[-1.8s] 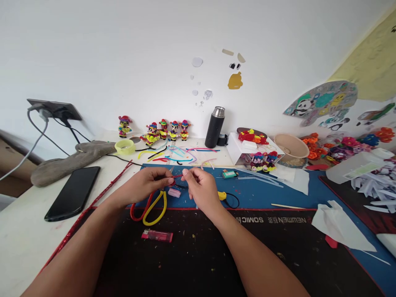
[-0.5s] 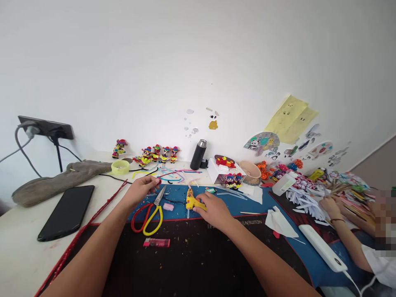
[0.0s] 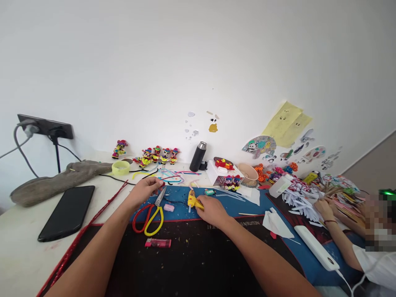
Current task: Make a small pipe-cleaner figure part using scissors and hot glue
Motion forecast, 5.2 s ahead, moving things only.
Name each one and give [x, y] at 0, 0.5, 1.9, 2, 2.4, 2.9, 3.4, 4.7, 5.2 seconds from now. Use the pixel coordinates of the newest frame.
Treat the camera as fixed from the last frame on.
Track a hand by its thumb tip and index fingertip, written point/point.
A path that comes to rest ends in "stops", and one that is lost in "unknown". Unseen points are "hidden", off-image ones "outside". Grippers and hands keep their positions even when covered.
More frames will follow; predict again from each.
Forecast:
small red pipe-cleaner piece: [163, 183] [162, 180] [165, 180] [165, 181] [165, 182] [168, 184] [169, 185] stops
yellow hot glue gun: [194, 201] [207, 197] [193, 189] stops
right hand: [198, 209]/[197, 204] [209, 194]/[208, 204] [189, 185]/[182, 195] [187, 186]/[181, 197] [186, 188]/[181, 202] [185, 189]/[182, 202] [185, 189]/[184, 202] stops

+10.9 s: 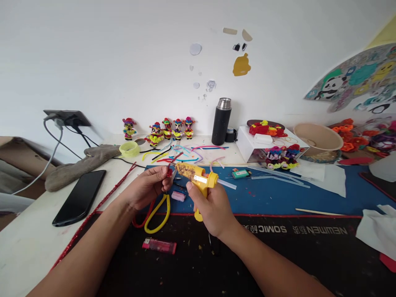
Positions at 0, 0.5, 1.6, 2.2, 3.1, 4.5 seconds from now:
small red pipe-cleaner piece: [170, 166] [169, 167] [162, 162] [162, 163] [170, 174] [182, 179]
yellow hot glue gun: [200, 181] [202, 180] [206, 172] [189, 189] [185, 196] [185, 196]
left hand: [171, 169]/[165, 180] [169, 168]/[163, 179] [163, 163]/[158, 172] [163, 164]/[159, 173] [171, 172]/[165, 184] [183, 177]/[176, 185]
right hand: [185, 183]/[192, 196] [188, 180]/[195, 196] [194, 172]/[202, 189] [187, 195]/[196, 192] [192, 177]/[194, 184] [189, 182]/[188, 189]

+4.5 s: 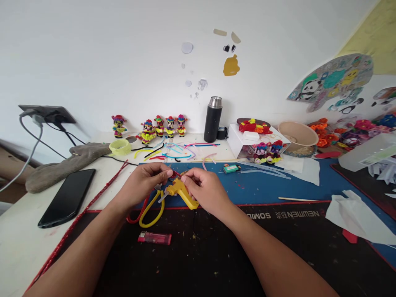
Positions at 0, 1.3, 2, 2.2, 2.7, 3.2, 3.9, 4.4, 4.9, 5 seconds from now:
left hand: [177, 172]/[170, 180] [177, 168]/[175, 176] [177, 168]/[175, 175] stops

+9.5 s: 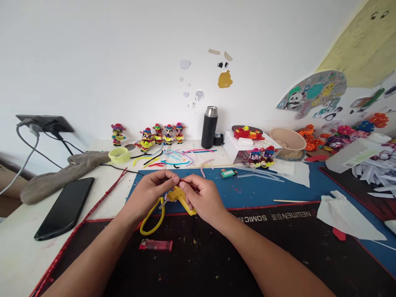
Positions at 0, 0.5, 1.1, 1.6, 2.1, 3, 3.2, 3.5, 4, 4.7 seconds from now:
left hand: [181, 178]/[179, 183] [178, 175]/[178, 183] [180, 177]/[179, 184] [177, 174]/[179, 180] [167, 167]/[164, 184] [180, 179]/[180, 182] [180, 180]/[178, 184] [178, 175]/[179, 180] [182, 182]/[177, 185] [179, 182]/[175, 182]

